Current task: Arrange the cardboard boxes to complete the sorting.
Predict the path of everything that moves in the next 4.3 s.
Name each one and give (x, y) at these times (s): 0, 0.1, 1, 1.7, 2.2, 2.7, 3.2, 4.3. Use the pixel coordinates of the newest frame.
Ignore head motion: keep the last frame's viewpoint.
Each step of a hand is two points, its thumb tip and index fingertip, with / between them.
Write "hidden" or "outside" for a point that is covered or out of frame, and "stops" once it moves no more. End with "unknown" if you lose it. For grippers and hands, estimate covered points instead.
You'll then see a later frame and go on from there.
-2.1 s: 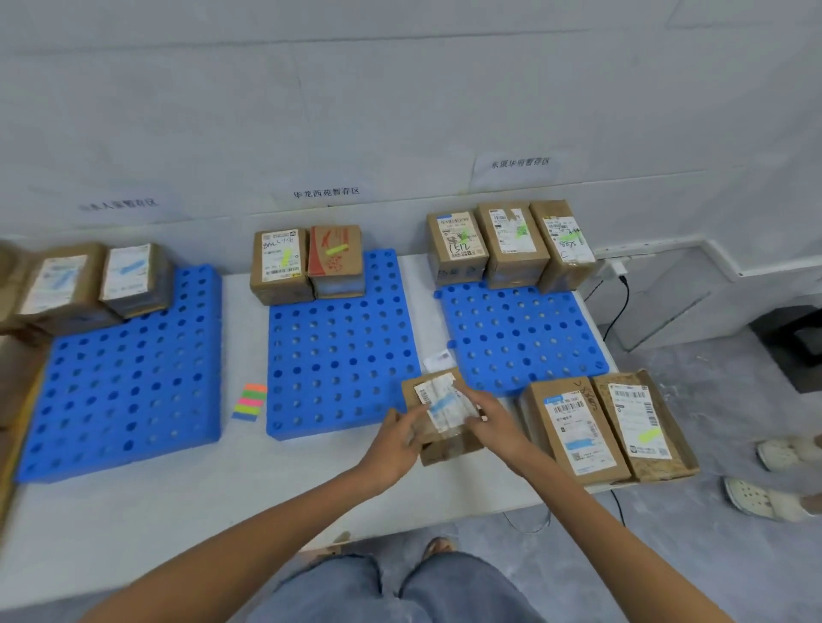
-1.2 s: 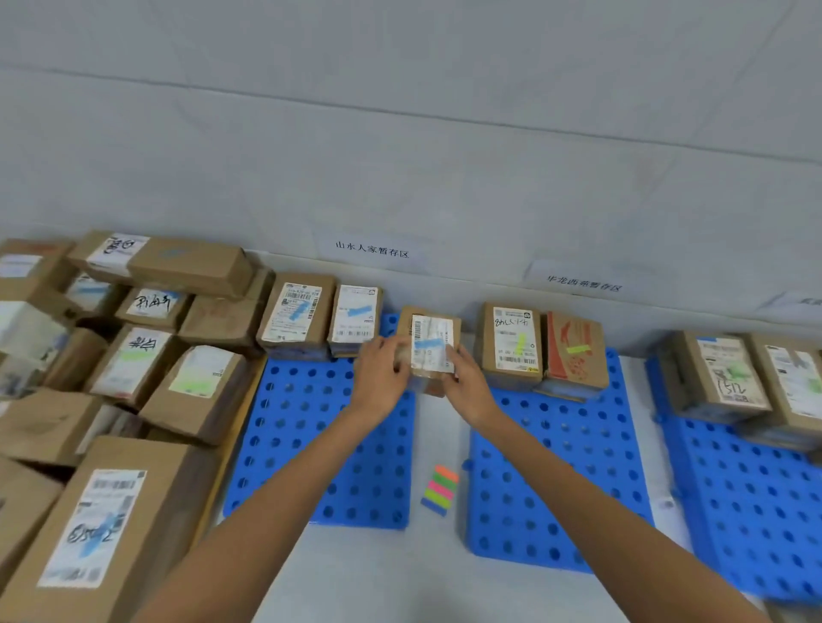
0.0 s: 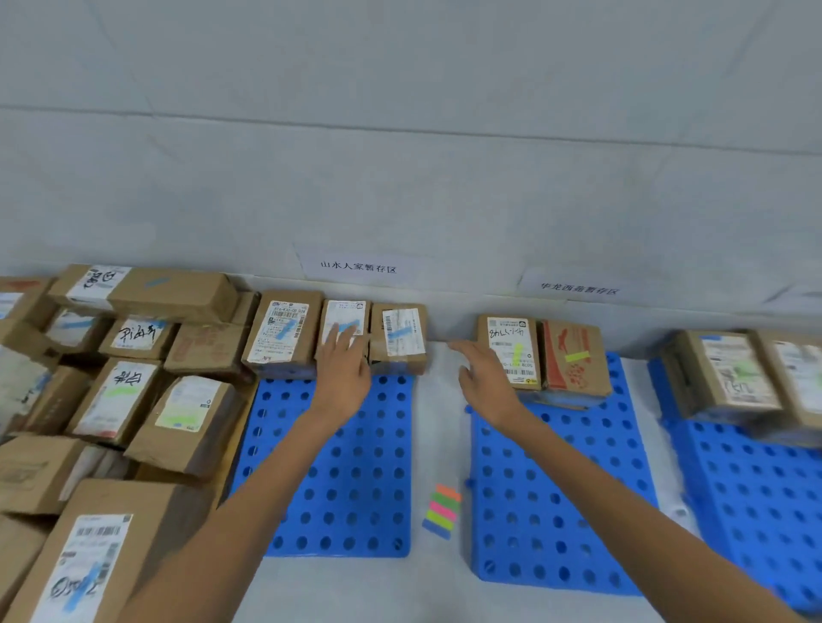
medium cardboard box with blue-marked label: hidden hidden outside outside (601, 473) (293, 439) (266, 413) hidden
left hand: (357, 358)/(366, 335) (417, 380)/(430, 370) outside outside (599, 498)/(588, 456) (283, 461)/(256, 428) (270, 432)/(233, 400) outside
right hand: (468, 368)/(451, 344) (511, 391)/(490, 371) outside outside (685, 537)/(656, 480) (310, 479)/(297, 439) (282, 450)/(275, 406) outside

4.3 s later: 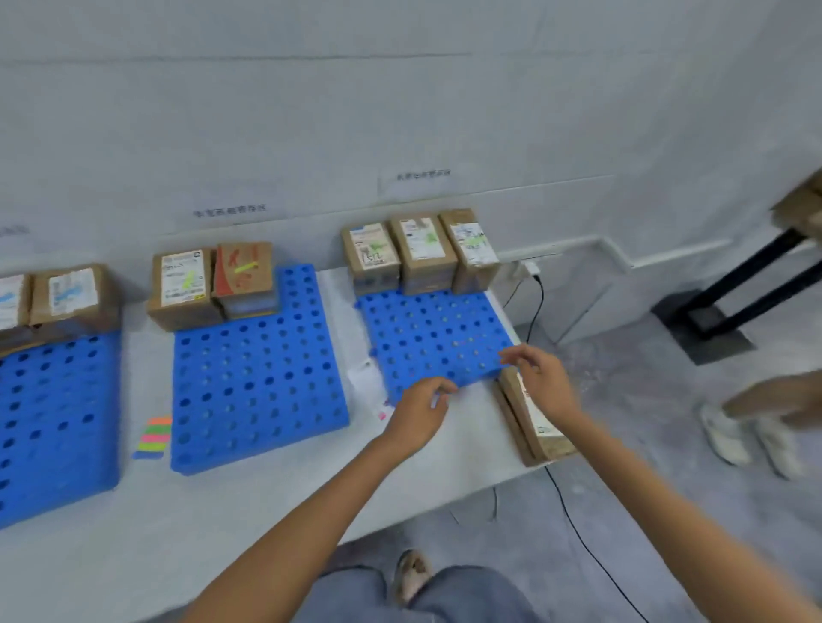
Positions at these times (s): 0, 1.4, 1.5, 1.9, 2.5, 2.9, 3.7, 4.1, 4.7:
worn cardboard box with yellow sticker: (537, 417) (426, 347) (391, 325) (307, 271) stops
left hand: (441, 397)/(453, 392) (407, 367)/(410, 344) (362, 344)/(367, 324) (262, 288)/(275, 267) (205, 292)/(221, 265) outside outside outside outside
right hand: (522, 364)/(501, 360) (469, 355)/(447, 326) (426, 333)/(410, 308) (329, 277)/(323, 257) (306, 264)/(302, 246) (168, 315)/(141, 320) outside outside outside

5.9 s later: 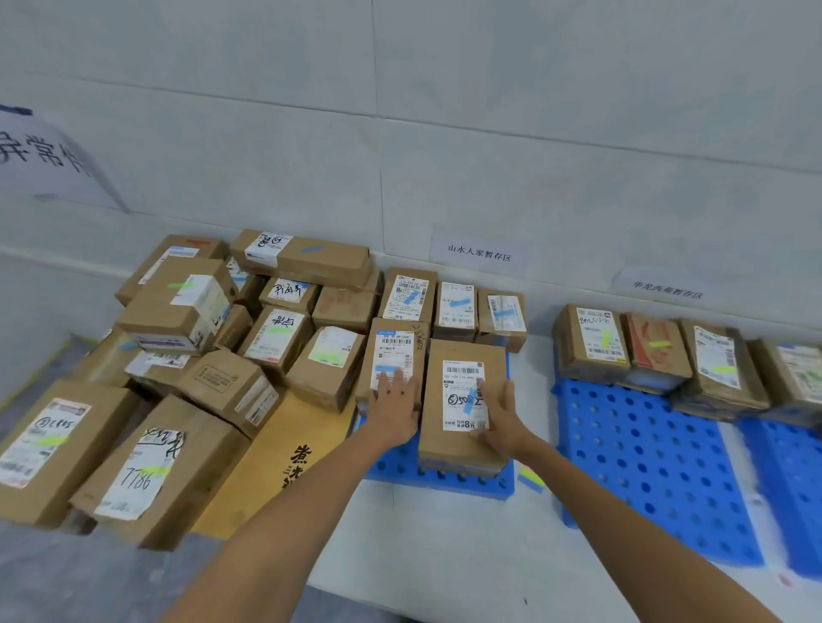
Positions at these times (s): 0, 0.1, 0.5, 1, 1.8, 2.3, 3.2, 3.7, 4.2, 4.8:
large cardboard box with blue sticker: (464, 402) (464, 393) (462, 377) stops
clear-taped cardboard box with green sticker: (229, 388) (229, 388) (229, 388) (226, 387) (295, 368) (375, 330) (472, 374) (472, 414) (550, 427) (604, 417)
left hand: (414, 406)/(410, 371) (403, 408)/(408, 374) (380, 400)/(391, 373) (215, 410)/(197, 386) (238, 364)/(246, 374) (340, 336)/(335, 326) (453, 367)/(430, 340) (451, 415)/(440, 413) (535, 418)/(525, 384) (599, 407)/(592, 394)
right hand: (474, 436)/(481, 379) (473, 425)/(482, 370) (464, 383)/(470, 345) (252, 373)/(241, 357) (302, 336)/(311, 348) (419, 346)/(415, 316) (501, 380)/(481, 368) (521, 423)/(500, 418) (600, 411)/(585, 398) (637, 421)/(639, 398)

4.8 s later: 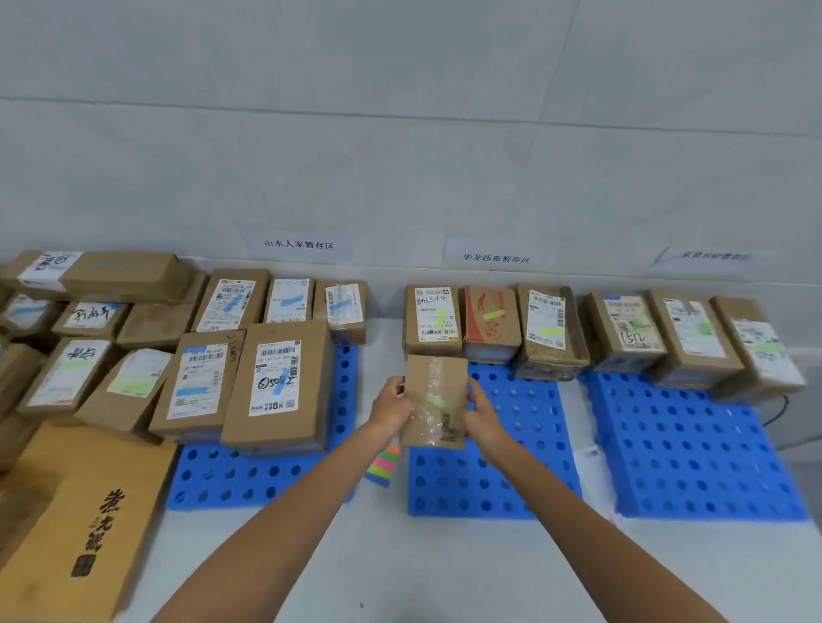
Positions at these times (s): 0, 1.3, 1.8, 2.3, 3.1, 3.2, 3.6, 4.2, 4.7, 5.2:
clear-taped cardboard box with green sticker: (435, 401) (321, 259) (266, 266) (303, 290) (308, 362) (322, 366) (401, 370) (477, 352) (452, 356) (444, 397)
left hand: (416, 396)/(414, 381) (286, 288)/(292, 264) (243, 291)/(238, 264) (265, 295)/(270, 281) (281, 360)/(285, 338) (295, 367)/(296, 346) (369, 369)/(370, 350) (444, 350)/(444, 338) (421, 361)/(421, 348) (417, 393)/(419, 381)
right hand: (448, 405)/(457, 379) (388, 300)/(363, 246) (331, 304)/(312, 245) (361, 329)/(346, 275) (360, 399)/(343, 352) (371, 404)/(361, 355) (442, 402)/(439, 354) (506, 372)/(501, 337) (479, 375)/(471, 347) (467, 409)/(462, 391)

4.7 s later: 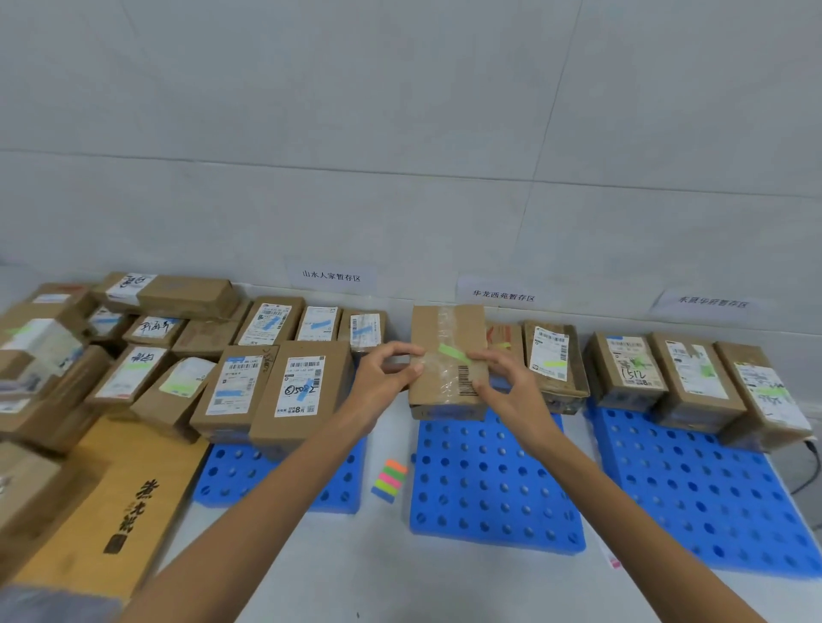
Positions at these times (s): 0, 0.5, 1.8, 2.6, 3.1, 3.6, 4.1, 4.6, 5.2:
clear-taped cardboard box with green sticker: (448, 360) (443, 402) (648, 439) stops
cardboard box marked 7786: (32, 495) (32, 495) (32, 495) (32, 495) (32, 495) (32, 495) outside (18, 513) (50, 510)
left hand: (423, 364)/(424, 353) (421, 398)/(423, 387) (626, 437)/(634, 428) (556, 388)/(570, 388) (92, 543)/(118, 523) outside outside outside outside
right hand: (472, 381)/(466, 355) (465, 416)/(460, 399) (679, 446)/(670, 430) (643, 406)/(620, 395) (296, 426)/(269, 440) (84, 478)/(52, 496) (52, 467)/(44, 455) (16, 526)/(41, 471) (54, 503)/(52, 463)

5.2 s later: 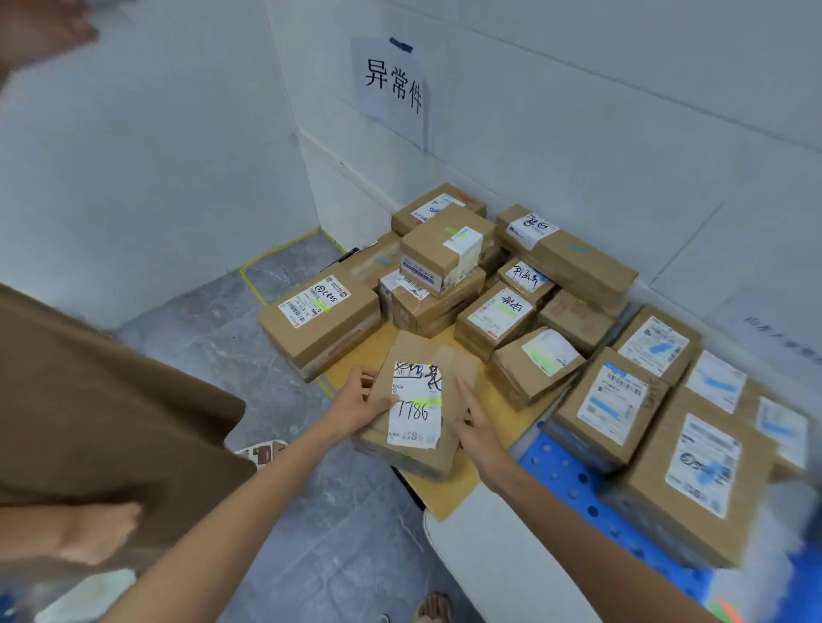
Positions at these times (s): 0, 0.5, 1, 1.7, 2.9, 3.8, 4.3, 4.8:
cardboard box marked 7786: (419, 402) (631, 391) outside outside hidden outside stops
cardboard box with wraparound label and green sticker: (446, 247) (446, 247) (446, 247) (446, 247) (451, 247) outside outside outside
left hand: (399, 395)/(378, 376) (616, 392)/(594, 345) outside outside (423, 243)/(418, 237) outside outside outside
right hand: (454, 420)/(458, 379) (692, 450)/(719, 380) outside outside (461, 264)/(467, 244) outside unknown

